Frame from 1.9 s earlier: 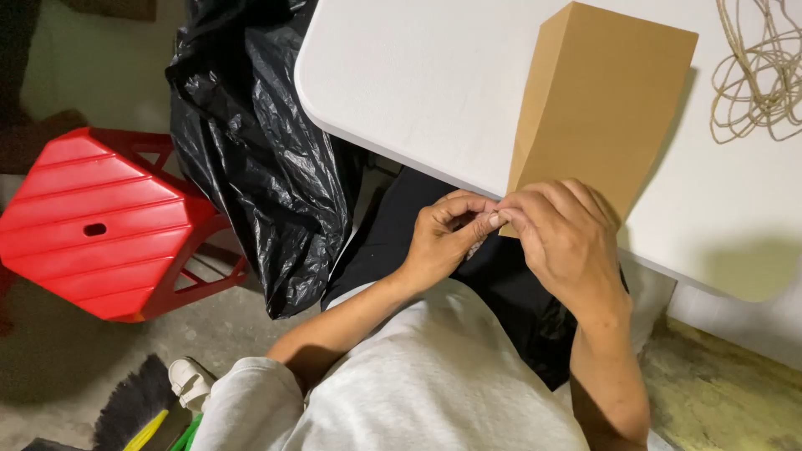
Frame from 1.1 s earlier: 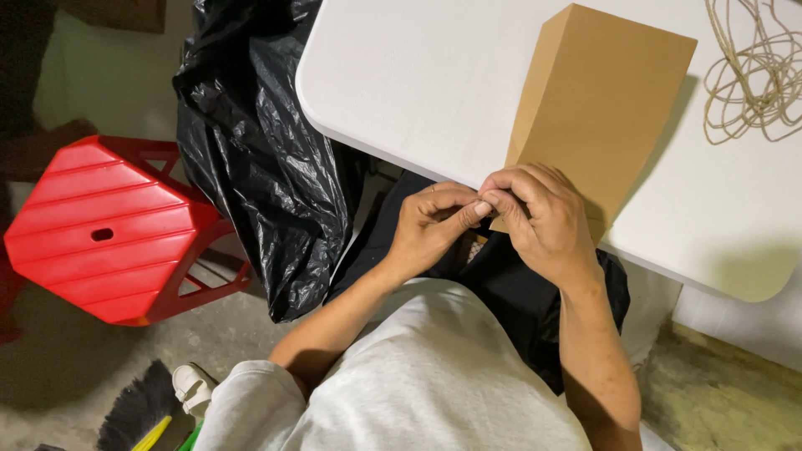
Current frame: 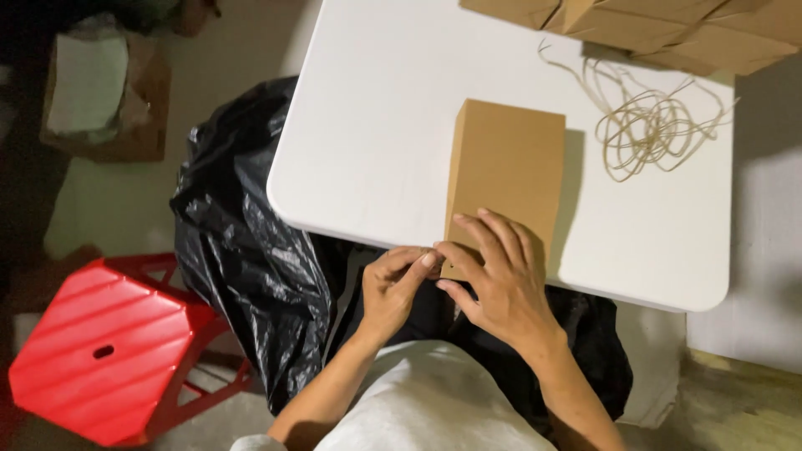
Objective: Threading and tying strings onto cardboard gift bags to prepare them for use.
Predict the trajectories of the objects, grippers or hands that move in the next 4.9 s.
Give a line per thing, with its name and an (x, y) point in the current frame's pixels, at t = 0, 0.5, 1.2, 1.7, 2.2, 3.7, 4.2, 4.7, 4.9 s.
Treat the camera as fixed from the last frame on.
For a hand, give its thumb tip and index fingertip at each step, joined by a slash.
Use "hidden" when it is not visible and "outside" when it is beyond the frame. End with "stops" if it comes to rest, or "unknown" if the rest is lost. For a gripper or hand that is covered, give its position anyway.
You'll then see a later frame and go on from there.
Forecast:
brown cardboard gift bag with window: (505, 188) (525, 194) stops
piece of tan twine: (437, 254) (383, 256) (391, 262) (446, 267) (431, 270) (465, 280) (482, 252) (478, 264) (465, 254)
left hand: (438, 258)/(441, 256) (301, 232)/(305, 241) (287, 250)/(301, 257) (441, 272)/(439, 281) (469, 309)/(468, 307) (503, 355)/(508, 349) (503, 278)/(510, 269) (484, 307)/(477, 324) (476, 315)/(479, 301)
right hand: (438, 277)/(439, 244) (477, 273)/(465, 260) (456, 280)/(444, 243) (494, 326)/(492, 315) (482, 327)/(475, 323) (553, 273)/(550, 271) (535, 298)/(530, 294) (496, 314)/(500, 313) (485, 309)/(479, 313)

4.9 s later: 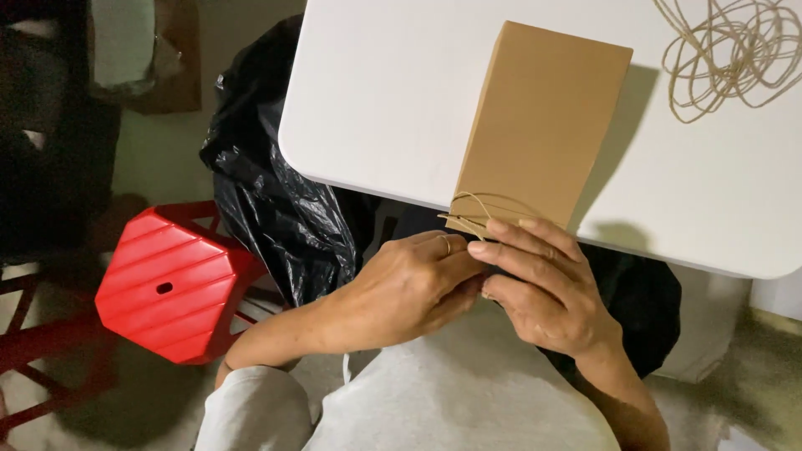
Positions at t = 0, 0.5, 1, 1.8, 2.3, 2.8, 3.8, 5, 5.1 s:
brown cardboard gift bag with window: (543, 132) (543, 132) (543, 132) (543, 132) (543, 132) (543, 132) (543, 132) (543, 151) (557, 155)
piece of tan twine: (474, 218) (495, 247) (509, 237) (517, 241) (512, 233) (515, 214) (505, 210) (535, 252) (534, 259)
left hand: (481, 284)/(486, 269) (498, 251)/(500, 241) (506, 248)/(506, 252) (505, 243)/(512, 238) (510, 215)/(514, 205) (517, 229)/(513, 211) (486, 202)/(488, 209) (471, 218)/(518, 200) (501, 223)/(537, 215)
right hand: (492, 278)/(485, 282) (503, 241)/(503, 236) (514, 241)/(519, 235) (522, 240)/(525, 233) (516, 232)/(519, 228) (513, 225)/(518, 216) (537, 208)/(529, 204) (543, 252)/(544, 238) (535, 256)/(542, 233)

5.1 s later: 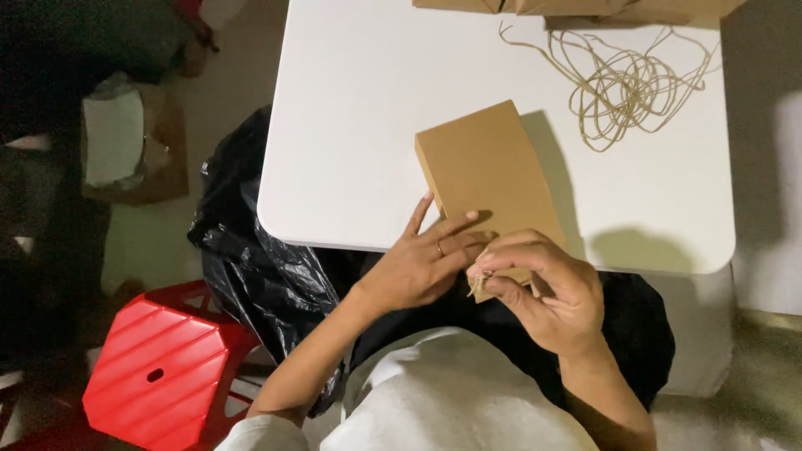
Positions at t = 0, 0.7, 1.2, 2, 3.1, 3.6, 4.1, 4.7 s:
brown cardboard gift bag with window: (493, 194) (495, 232) (480, 364) (482, 336) (460, 301) (463, 306) (462, 299) (469, 303)
piece of tan twine: (477, 283) (585, 339) (609, 280) (468, 232) (503, 251) (511, 253) (503, 242) (504, 241)
left hand: (459, 259)/(486, 247) (490, 259)/(502, 248) (543, 358)/(555, 348) (479, 311)/(471, 306) (445, 240)/(437, 244) (462, 242)/(453, 245) (444, 237)/(437, 229) (438, 246)/(434, 234)
right hand: (478, 281)/(479, 260) outside/(792, 416) (707, 170)/(726, 150) (508, 168)/(502, 161) (517, 251)/(507, 254) (526, 254)/(522, 234) (517, 245)/(530, 245) (513, 246)/(506, 233)

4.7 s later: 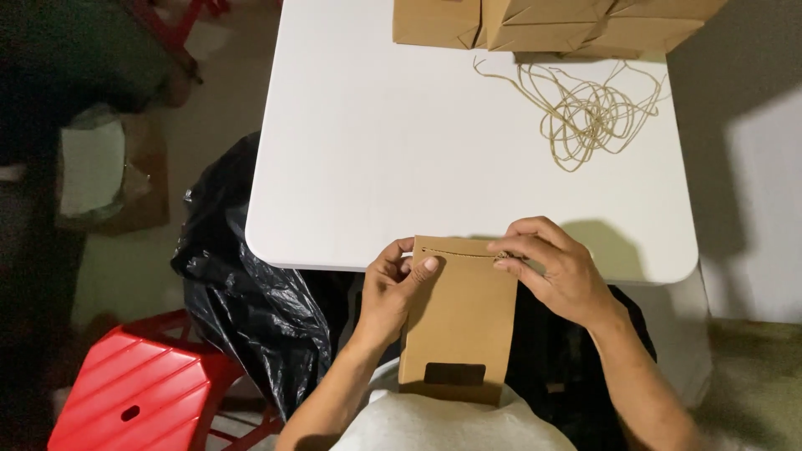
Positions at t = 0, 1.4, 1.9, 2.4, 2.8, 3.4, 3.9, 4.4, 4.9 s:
brown cardboard gift bag with window: (460, 318) (471, 253) (386, 189) outside outside outside outside stops
piece of tan twine: (491, 256) (505, 176) (406, 95) outside outside hidden hidden hidden hidden
left hand: (428, 262)/(424, 251) (425, 298)/(408, 238) (353, 258)/(351, 219) outside outside outside outside outside (496, 204)/(496, 148)
right hand: (501, 260)/(494, 248) (506, 304)/(510, 253) (596, 258)/(624, 235) (605, 247)/(602, 230) (606, 247)/(595, 230) (609, 249)/(595, 232) stops

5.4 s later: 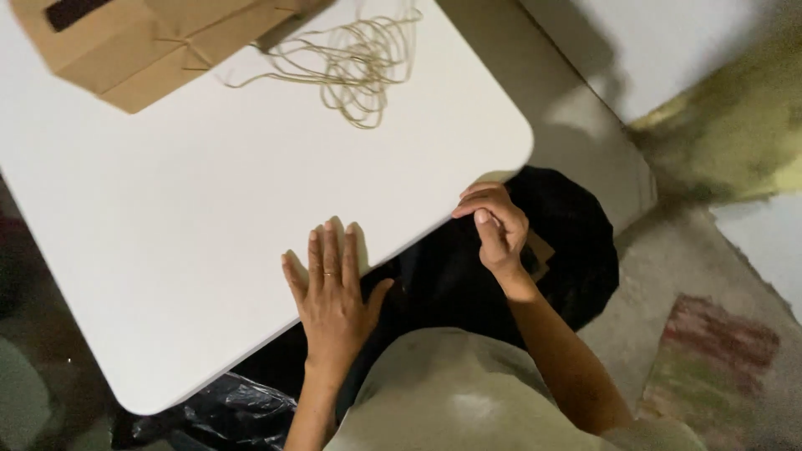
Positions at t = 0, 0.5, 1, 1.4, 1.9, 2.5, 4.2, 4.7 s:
brown cardboard gift bag with window: hidden hidden hidden hidden hidden hidden outside (274, 271)
left hand: (391, 278)/(351, 227) (339, 335)/(346, 325) outside (313, 419)/(307, 422) (279, 383)/(258, 398) (266, 351)/(260, 345) outside (175, 231)/(146, 201)
right hand: (478, 206)/(456, 209) (524, 312)/(527, 313) (517, 239)/(516, 236) (420, 216)/(413, 213) (306, 270)/(305, 247) (308, 269)/(303, 244) (331, 339)/(316, 279) (346, 313)/(341, 239)

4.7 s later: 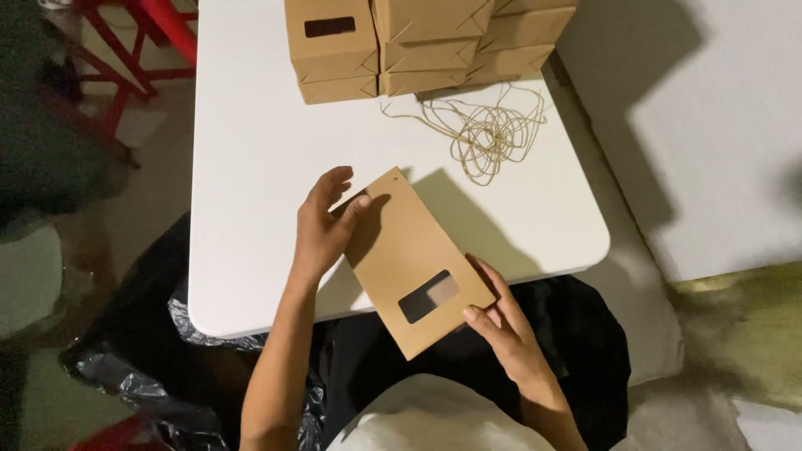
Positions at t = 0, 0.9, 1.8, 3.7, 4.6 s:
brown cardboard gift bag with window: (407, 261) (421, 236) stops
piece of tan twine: hidden hidden (526, 78) (310, 289) (493, 345)
left hand: (364, 201)/(346, 174) (356, 222)/(338, 204) (504, 110)/(490, 71) (76, 407)/(92, 411) (446, 365)/(440, 366)
right hand: (467, 310)/(469, 258) (492, 145)/(497, 144) (494, 126)/(492, 123) (490, 120)/(478, 129) (674, 323)/(683, 304)

